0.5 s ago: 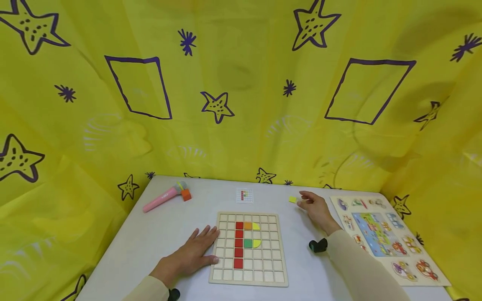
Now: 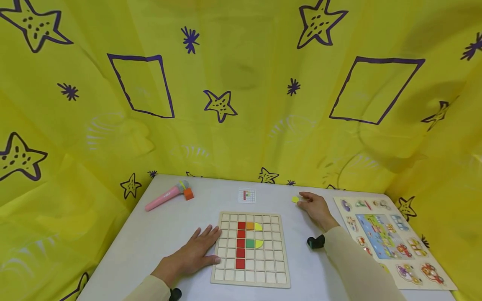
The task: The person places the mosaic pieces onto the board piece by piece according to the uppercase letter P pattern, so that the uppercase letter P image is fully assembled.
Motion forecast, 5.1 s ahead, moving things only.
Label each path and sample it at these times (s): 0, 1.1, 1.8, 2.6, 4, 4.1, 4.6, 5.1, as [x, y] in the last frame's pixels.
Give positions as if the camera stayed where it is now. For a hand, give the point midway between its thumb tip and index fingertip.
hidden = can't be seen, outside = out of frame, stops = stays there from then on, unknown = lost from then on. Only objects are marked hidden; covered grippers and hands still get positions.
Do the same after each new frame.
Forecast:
yellow square mosaic tile: [295, 200] [295, 200] [297, 199] [286, 205] [259, 234] [259, 234] [259, 234] hidden
right hand: [303, 199] [302, 201] [302, 200] [292, 206] [265, 236] stops

